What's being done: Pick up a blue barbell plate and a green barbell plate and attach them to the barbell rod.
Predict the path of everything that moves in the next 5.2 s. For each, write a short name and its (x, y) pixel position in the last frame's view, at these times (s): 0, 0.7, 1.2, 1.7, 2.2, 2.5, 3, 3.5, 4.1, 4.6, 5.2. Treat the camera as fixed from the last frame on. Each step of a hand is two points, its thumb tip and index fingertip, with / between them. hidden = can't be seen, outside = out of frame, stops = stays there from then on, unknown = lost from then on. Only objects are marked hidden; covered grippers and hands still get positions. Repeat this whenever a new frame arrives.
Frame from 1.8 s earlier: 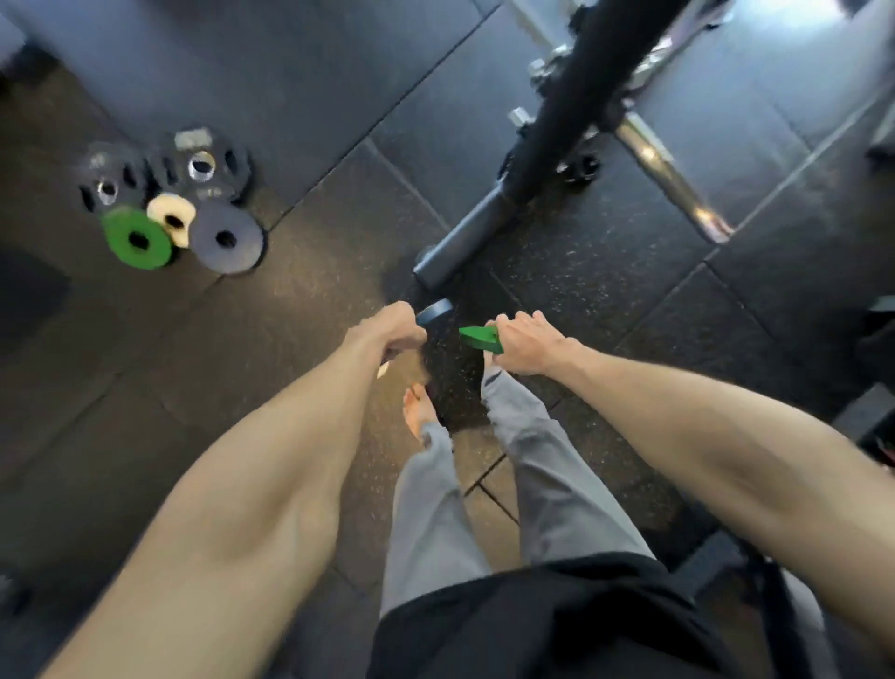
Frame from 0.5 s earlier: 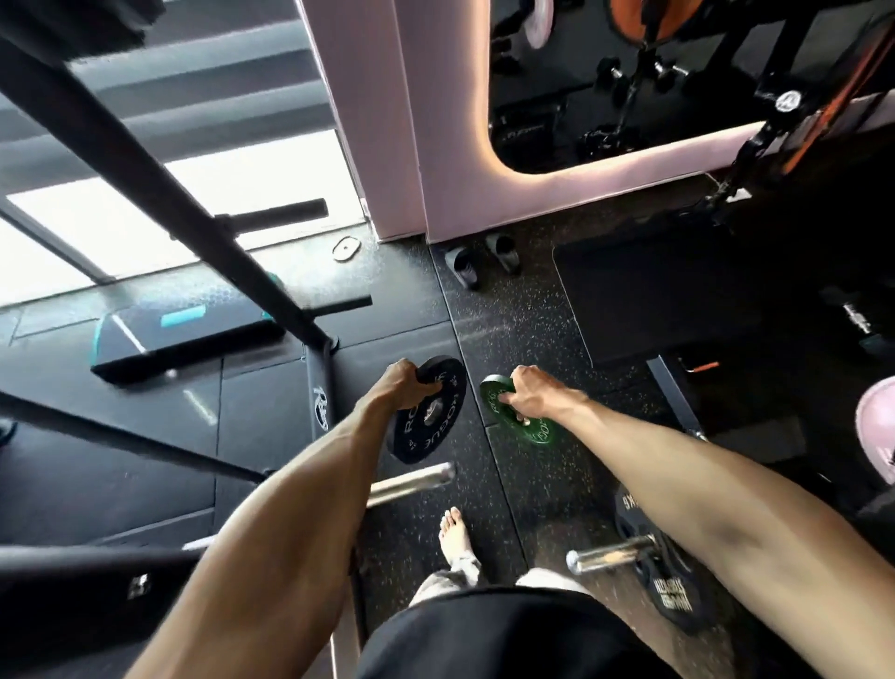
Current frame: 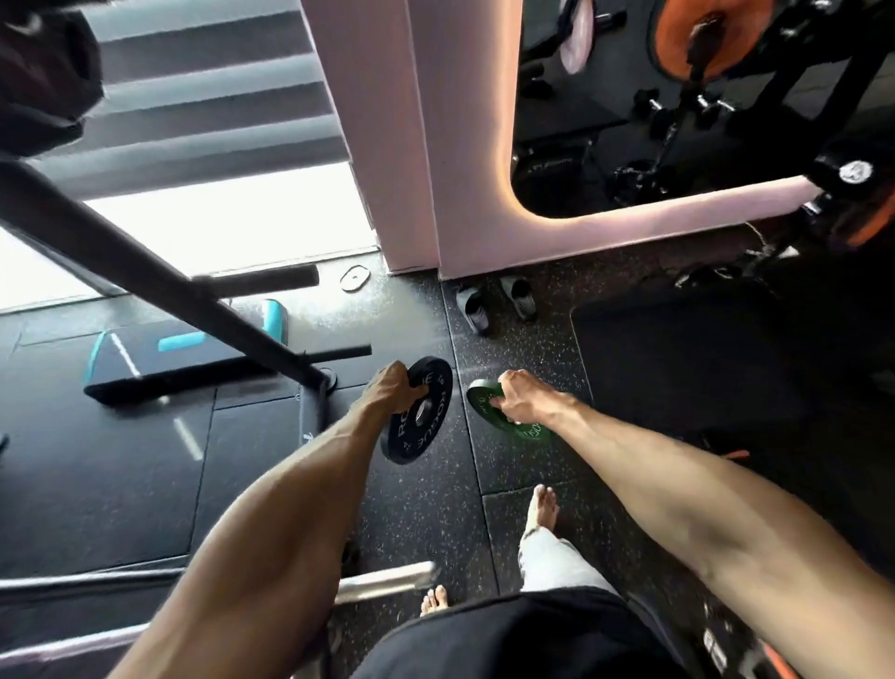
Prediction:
blue Rogue barbell plate: (420, 410) (358, 335) (324, 316) (321, 309) (320, 321) (302, 315) (249, 321) (234, 318) (219, 328) stops
green Rogue barbell plate: (506, 410) (421, 321) (373, 317) (358, 315) (354, 306) (348, 320) (323, 320) (367, 307) (331, 322) (319, 335) (246, 333)
left hand: (426, 386)/(406, 388) (355, 290)/(344, 298) (316, 265)/(308, 272) (317, 252)/(311, 260) (300, 242)/(294, 254) (295, 254)/(286, 257) (234, 262)/(221, 262) (231, 255)/(210, 249) (306, 261)/(300, 270) (297, 265)/(283, 268) (235, 281)/(236, 279)
right hand: (494, 392)/(503, 378) (408, 283)/(412, 282) (356, 272)/(352, 271) (340, 256)/(339, 260) (335, 246)/(336, 249) (332, 255)/(328, 261) (293, 249)/(278, 263) (340, 255)/(334, 257) (314, 257)/(311, 259) (300, 257)/(296, 251) (246, 258)/(243, 255)

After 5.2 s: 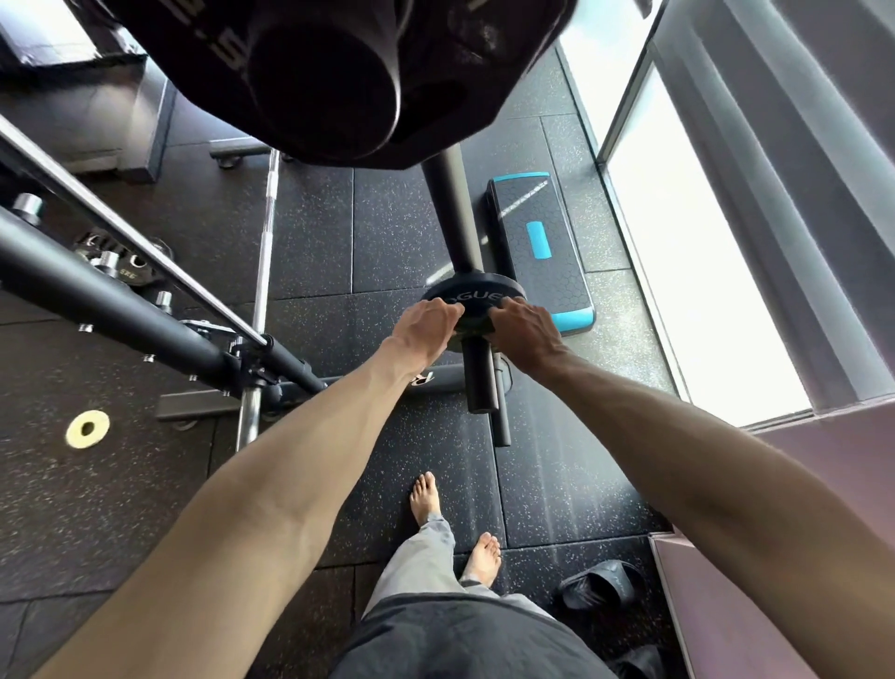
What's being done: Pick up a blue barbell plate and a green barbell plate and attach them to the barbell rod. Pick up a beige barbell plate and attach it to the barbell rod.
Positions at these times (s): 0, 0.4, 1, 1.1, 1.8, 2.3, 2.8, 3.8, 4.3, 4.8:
small beige barbell plate: (87, 428) (87, 428) (87, 428) (87, 428) (87, 428) (87, 428) (87, 428) (77, 428) (4, 429) outside
left hand: (444, 325)/(450, 324) (378, 348)/(375, 342) (52, 664)/(54, 672) outside outside outside outside (76, 452)/(79, 434) (4, 439)/(18, 436) outside
right hand: (488, 328)/(499, 322) (391, 348)/(387, 339) (106, 595)/(123, 586) (62, 624)/(87, 607) outside/(11, 538) outside outside (86, 444)/(91, 434) (8, 428)/(26, 431) outside

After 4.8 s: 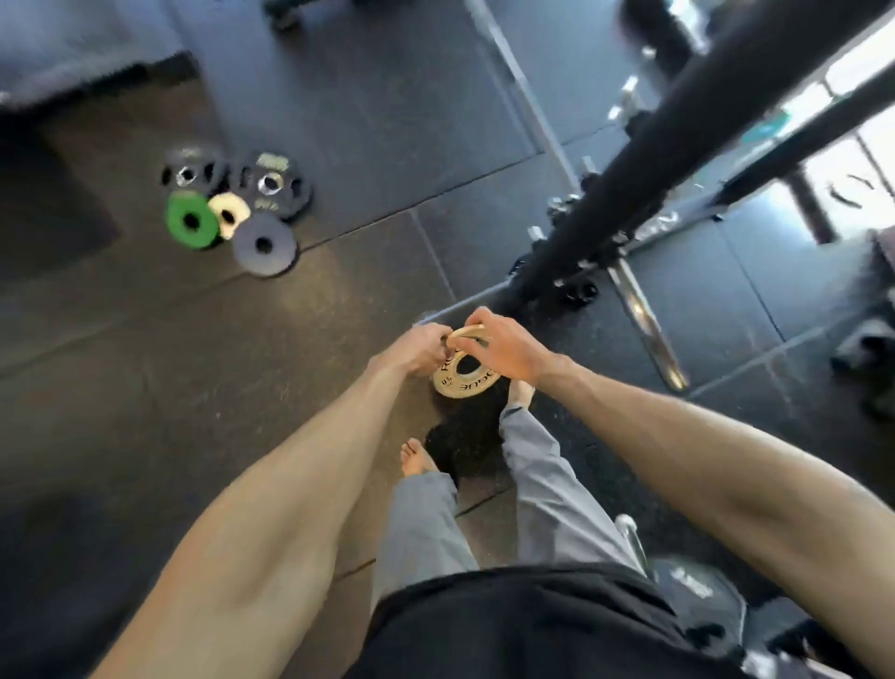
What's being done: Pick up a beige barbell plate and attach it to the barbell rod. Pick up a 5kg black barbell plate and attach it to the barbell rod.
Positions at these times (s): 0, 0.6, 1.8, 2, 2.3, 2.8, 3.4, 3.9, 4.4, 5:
small beige barbell plate: (466, 363) (837, 405) outside outside outside outside outside outside hidden hidden
left hand: (456, 350)/(461, 353) (793, 366)/(803, 374) outside outside outside outside outside (785, 366)/(762, 372) (605, 573)/(603, 577) (333, 493)/(345, 495)
right hand: (469, 344)/(481, 334) (807, 416)/(824, 418) outside outside outside outside outside (862, 316)/(844, 321) (646, 484)/(634, 472) (367, 425)/(374, 422)

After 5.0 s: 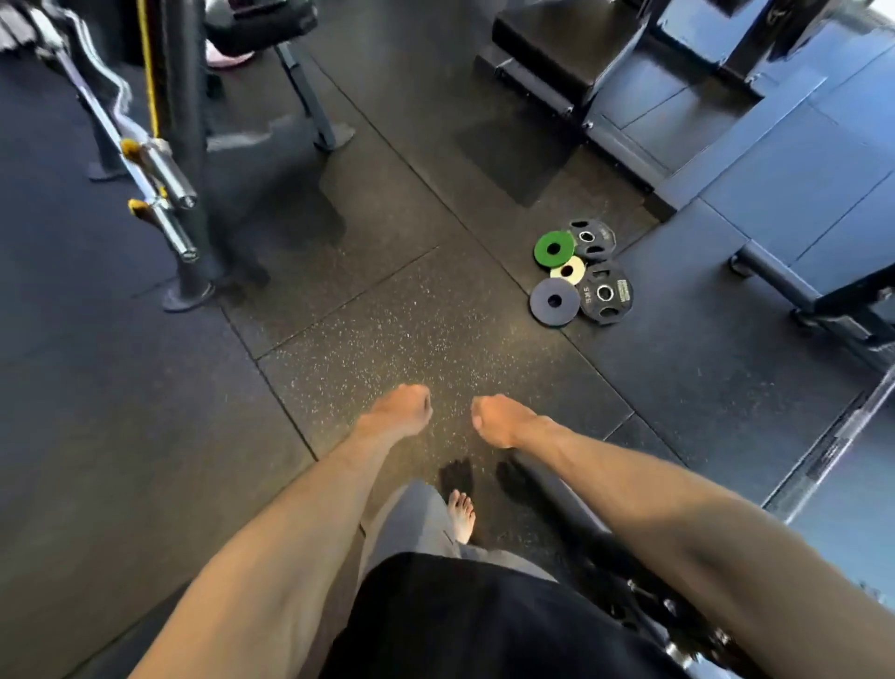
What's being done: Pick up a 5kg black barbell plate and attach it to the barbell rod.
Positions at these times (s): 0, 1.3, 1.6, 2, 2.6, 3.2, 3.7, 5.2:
black 5kg Hammer Strength plate: (606, 294) (606, 294) (606, 294) (606, 294) (606, 292) (691, 189) outside outside
left hand: (425, 402)/(424, 411) (611, 192)/(604, 196) (618, 215)/(612, 217) (607, 256)/(608, 251) (600, 269)/(605, 259) (677, 165)/(676, 157) outside outside
right hand: (484, 414)/(483, 419) (623, 224)/(616, 233) (628, 249)/(622, 257) (612, 297)/(618, 304) (618, 312)/(630, 323) (723, 204)/(727, 214) outside outside

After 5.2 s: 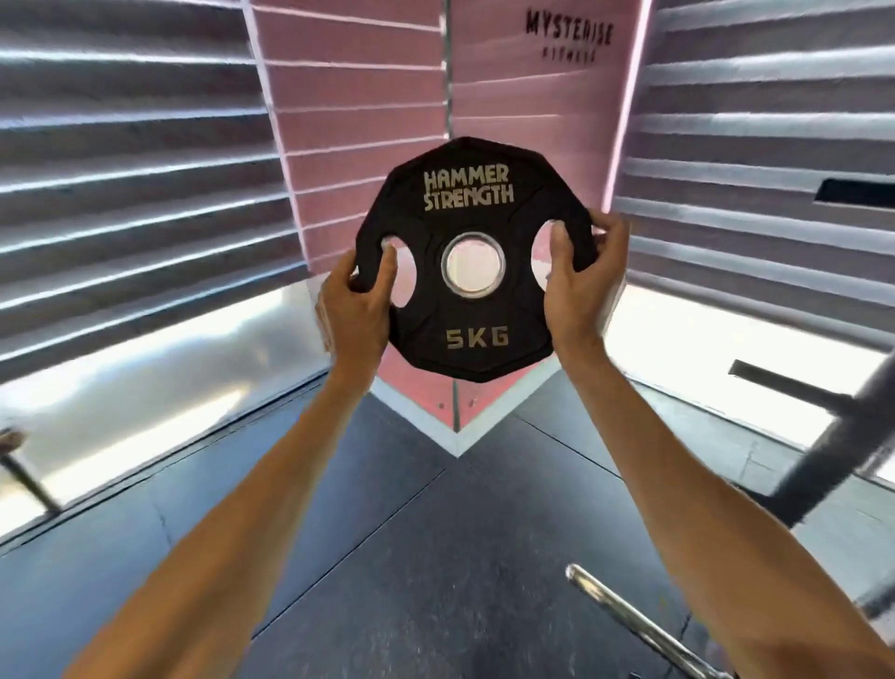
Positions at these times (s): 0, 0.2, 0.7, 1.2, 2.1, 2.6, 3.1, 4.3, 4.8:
black 5kg Hammer Strength plate: (473, 263) (502, 235) (598, 187) (667, 187) (799, 187) (827, 194) outside hidden hidden
left hand: (391, 245)/(392, 264) (446, 215)/(439, 242) (559, 174)/(557, 189) (647, 170)/(649, 178) (796, 171)/(797, 179) (833, 177)/(846, 180) outside (624, 446)/(624, 451) (569, 544)/(568, 547)
right hand: (564, 227)/(582, 225) (576, 207)/(594, 203) (651, 169)/(668, 170) (709, 174)/(723, 174) (826, 174)/(838, 178) (845, 179)/(858, 186) outside (580, 459)/(570, 469) (532, 549)/(520, 560)

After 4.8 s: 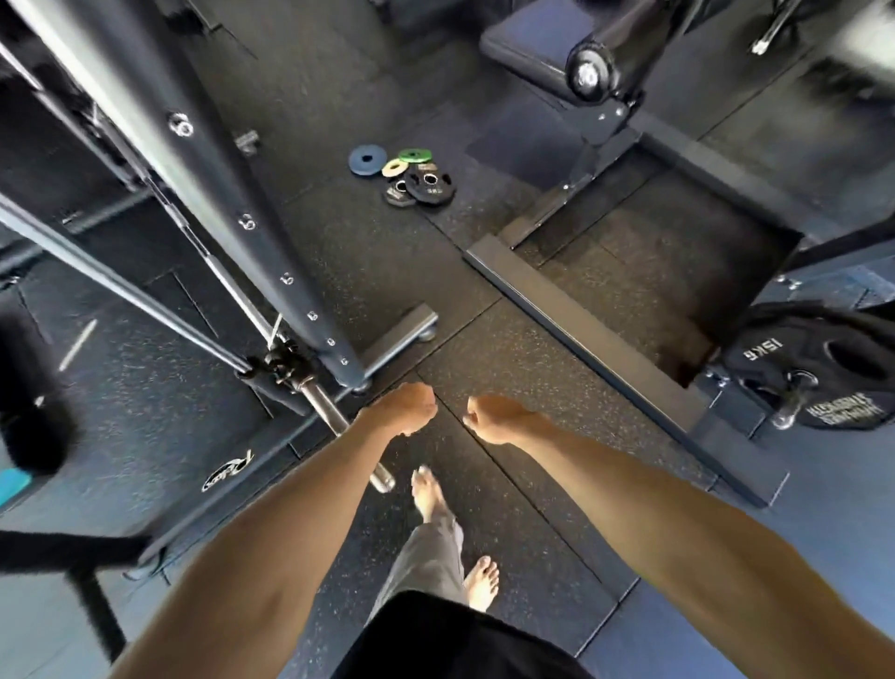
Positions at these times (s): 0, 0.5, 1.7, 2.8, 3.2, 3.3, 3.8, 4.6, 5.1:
black 5kg Hammer Strength plate: (429, 182) (429, 182) (429, 182) (429, 182) (430, 182) (432, 179) (429, 130) outside outside
left hand: (428, 400)/(424, 410) (433, 255)/(429, 265) (400, 92)/(397, 104) (416, 172)/(403, 176) (412, 182)/(404, 183) (413, 180)/(406, 182) (407, 133)/(397, 138) outside outside
right hand: (467, 411)/(478, 413) (471, 250)/(479, 257) (440, 86)/(444, 98) (451, 169)/(456, 169) (449, 175)/(453, 172) (449, 172)/(453, 169) (447, 121)/(451, 118) outside outside

